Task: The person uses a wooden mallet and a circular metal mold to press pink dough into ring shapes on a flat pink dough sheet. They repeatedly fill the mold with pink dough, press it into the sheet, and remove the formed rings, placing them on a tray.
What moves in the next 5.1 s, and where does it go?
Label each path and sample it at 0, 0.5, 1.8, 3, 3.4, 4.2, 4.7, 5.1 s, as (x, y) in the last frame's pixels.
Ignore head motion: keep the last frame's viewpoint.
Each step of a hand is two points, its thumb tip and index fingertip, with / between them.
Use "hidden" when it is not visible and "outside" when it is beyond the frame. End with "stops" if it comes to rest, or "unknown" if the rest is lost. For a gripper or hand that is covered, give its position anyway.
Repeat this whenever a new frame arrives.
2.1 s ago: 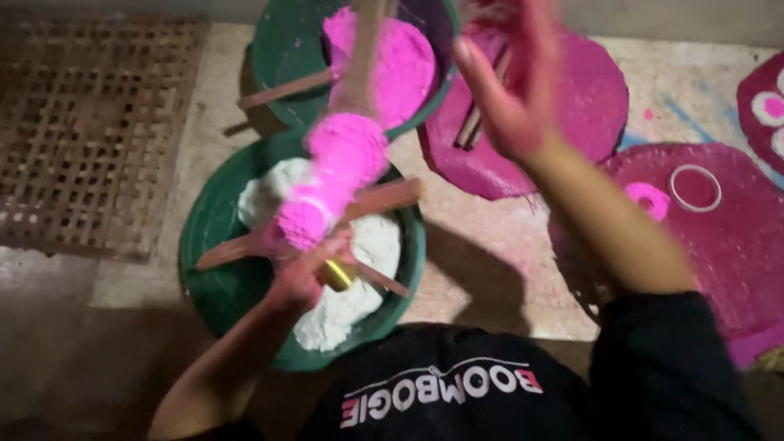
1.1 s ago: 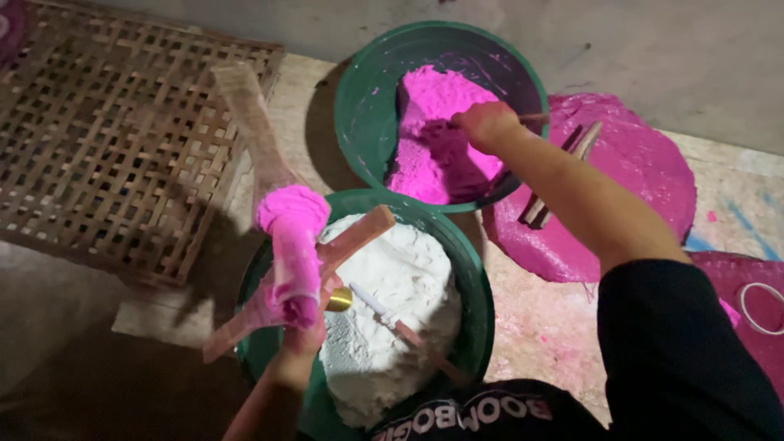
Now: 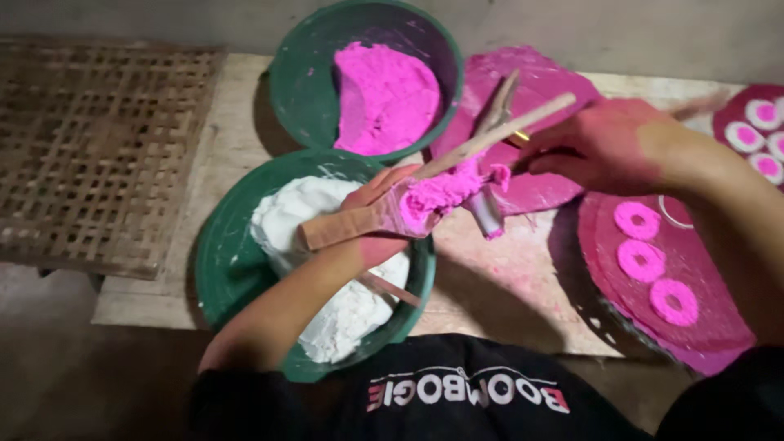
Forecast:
wooden dough press with brass nozzle: (414, 203) (459, 223) (372, 125) (762, 361) outside outside outside outside
wooden-handled spatula coated in pink dough: (576, 145) (658, 237) (437, 190) (355, 100) stops
thin white ring mold: (677, 208) (677, 208) (677, 208) (677, 208) (677, 208) (664, 215) (648, 238) (669, 241)
round basket tray stacked with pink sheets: (674, 272) (674, 272) (674, 272) (674, 272) (674, 272) (683, 267) (708, 260) (748, 260)
left hand: (426, 211)/(421, 171) (475, 202)/(486, 180) (390, 115)/(338, 81) (742, 374)/(725, 342) (750, 341)/(754, 320) (598, 232)/(591, 219) (620, 274)/(619, 260) (629, 270)/(609, 249)
right hand: (536, 169)/(521, 159) (647, 267)/(620, 221) (471, 219)/(459, 195) outside outside/(783, 392) outside outside outside

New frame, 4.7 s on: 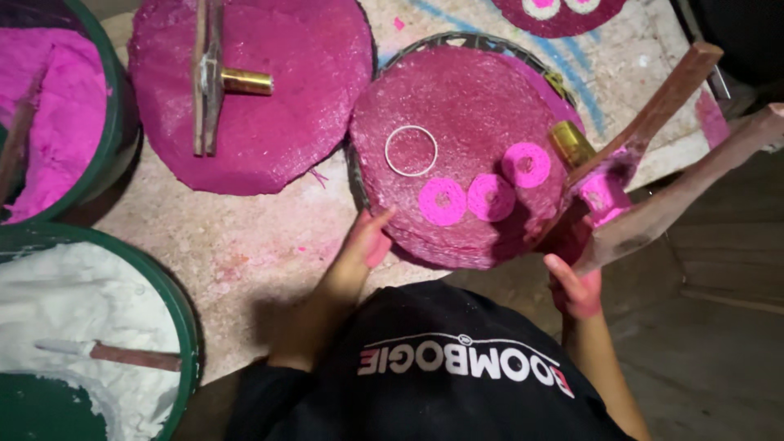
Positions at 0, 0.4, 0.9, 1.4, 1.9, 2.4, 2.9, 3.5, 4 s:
wooden dough press with brass nozzle: (609, 196) (607, 198) (591, 194) (444, 201) (420, 140) (420, 138) (404, 141) (481, 82) (559, 130)
thin white ring mold: (412, 151) (423, 150) (415, 154) (405, 169) (405, 169) (405, 169) (405, 169) (405, 169) (414, 161)
left hand: (395, 206)/(397, 187) (394, 202)/(380, 181) (405, 186)/(409, 178) (315, 123)/(382, 87) (311, 91)/(323, 85) (323, 100)/(336, 93) (306, 84)/(318, 87) (407, 154)/(399, 119) (419, 196)/(410, 127)
right hand: (553, 262)/(574, 214) (548, 264)/(574, 214) (541, 262)/(558, 218) (510, 217)/(467, 238) (466, 149)/(479, 174) (456, 152)/(469, 168) (440, 161)/(450, 184) (525, 118)/(513, 129) (610, 186)/(551, 167)

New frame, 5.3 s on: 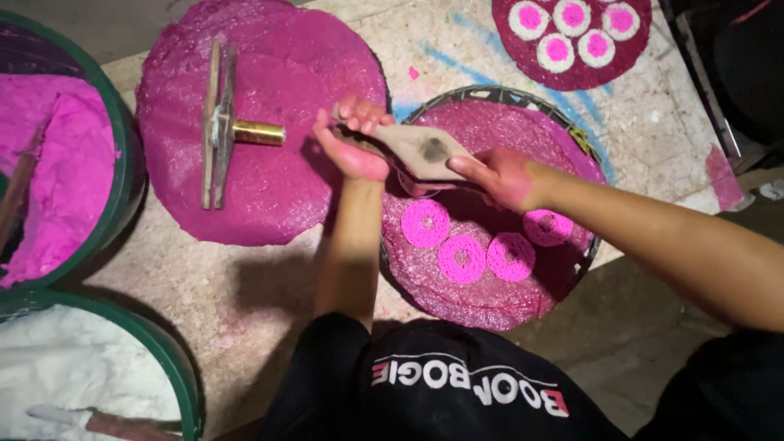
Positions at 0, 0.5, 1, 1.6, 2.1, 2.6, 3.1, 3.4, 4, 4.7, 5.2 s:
wooden dough press with brass nozzle: (423, 154) (426, 128) (455, 128) (581, 156) (595, 242) outside (327, 437) (374, 361) (99, 427) outside (44, 372)
thin white ring mold: (421, 178) (421, 178) (421, 178) (425, 157) (467, 170) stops
left hand: (319, 110)/(344, 119) (324, 76)/(349, 89) (360, 81)/(382, 92) (438, 179)/(415, 122) (540, 270)/(570, 198) outside/(512, 439) outside/(368, 409) (387, 393)/(405, 370) outside/(129, 431) (39, 384)/(31, 371) (85, 382)/(88, 363)
right hand: (452, 160)/(469, 191) (454, 144)/(463, 137) (490, 135)/(506, 153) (624, 203)/(575, 185) (605, 313)/(601, 268) outside/(580, 414) (555, 347)/(557, 331) (488, 303)/(471, 324) outside outside outside

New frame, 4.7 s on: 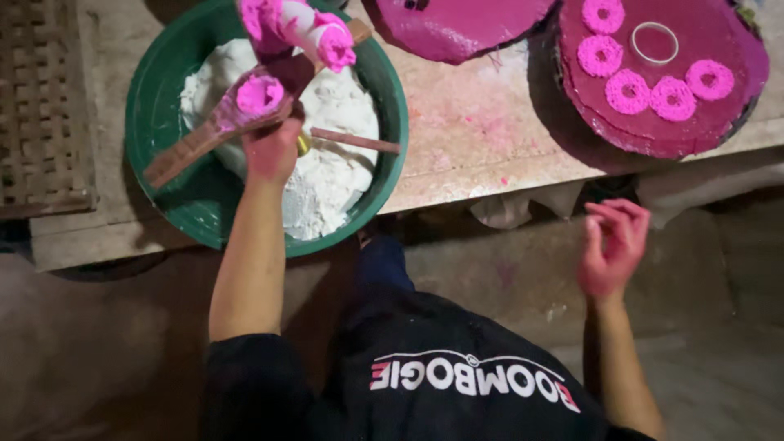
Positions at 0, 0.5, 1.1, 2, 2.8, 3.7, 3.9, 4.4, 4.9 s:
wooden dough press with brass nozzle: (263, 93) (302, 106) (176, 81) (156, 87) (137, 92) (229, 37) (315, 67) (373, 60) (363, 42)
wooden-handled spatula coated in pink dough: outside outside outside outside outside (410, 20) (458, 16) (614, 28) (646, 10)
left hand: (298, 113)/(295, 100) (328, 127)/(330, 115) (215, 104)/(219, 107) (192, 95)/(191, 94) (172, 92)/(157, 69) (208, 38)/outside (338, 98)/(312, 11) (400, 72)/(384, 1) (406, 81)/(387, 15)
right hand: (589, 215)/(589, 207) (500, 192)/(498, 184) outside outside outside (441, 20)/(408, 27) (468, 26)/(443, 26) (614, 57)/(565, 37) (620, 64)/(565, 16)

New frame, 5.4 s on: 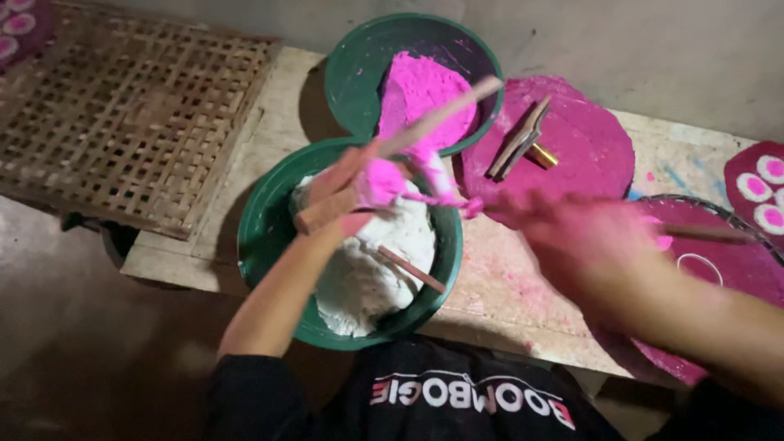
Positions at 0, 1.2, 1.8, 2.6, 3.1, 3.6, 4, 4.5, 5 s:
wooden dough press with brass nozzle: (382, 180) (356, 111) (268, 106) (510, 280) (740, 427) outside outside outside outside
wooden-handled spatula coated in pink dough: (564, 218) (412, 189) (445, 183) (417, 139) stops
left hand: (404, 206)/(397, 156) (364, 115)/(338, 74) (294, 117)/(268, 93) (509, 297)/(511, 280) (710, 435)/(712, 419) (758, 409)/(752, 374) (657, 364)/(667, 336) (684, 322)/(700, 307) (673, 307)/(689, 289)
right hand: (539, 232)/(500, 191) (421, 211)/(414, 179) (432, 182)/(426, 173) (636, 327)/(654, 257) outside outside outside outside outside

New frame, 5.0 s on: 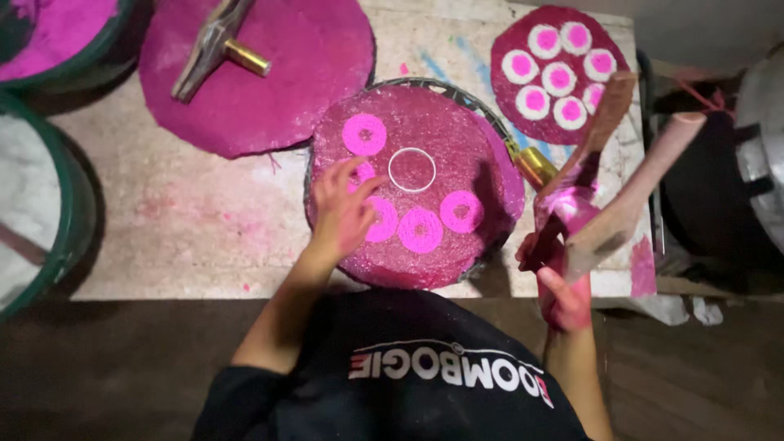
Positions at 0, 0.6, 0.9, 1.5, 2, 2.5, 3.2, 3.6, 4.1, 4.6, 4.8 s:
wooden dough press with brass nozzle: (573, 208) (542, 207) (499, 210) (353, 263) (204, 311) (218, 314) (341, 240) (524, 156) (566, 245) (589, 254) (588, 254)
left hand: (367, 207)/(377, 185) (391, 208)/(393, 175) (368, 230)/(360, 196) (210, 197)/(310, 150) outside/(90, 216) (90, 239)/(173, 207) (183, 161)/(243, 147) (245, 229)/(237, 209) (243, 229)/(232, 203) (249, 232)/(235, 209) (247, 231)/(235, 209)
right hand: (548, 279)/(543, 239) (529, 271)/(524, 229) (501, 275)/(490, 231) (411, 330)/(389, 295) (294, 372)/(279, 336) (287, 366)/(269, 338) (369, 305)/(349, 274) (482, 214)/(492, 208) (542, 263)/(577, 248) (538, 253)/(559, 243) (539, 254)/(564, 247)

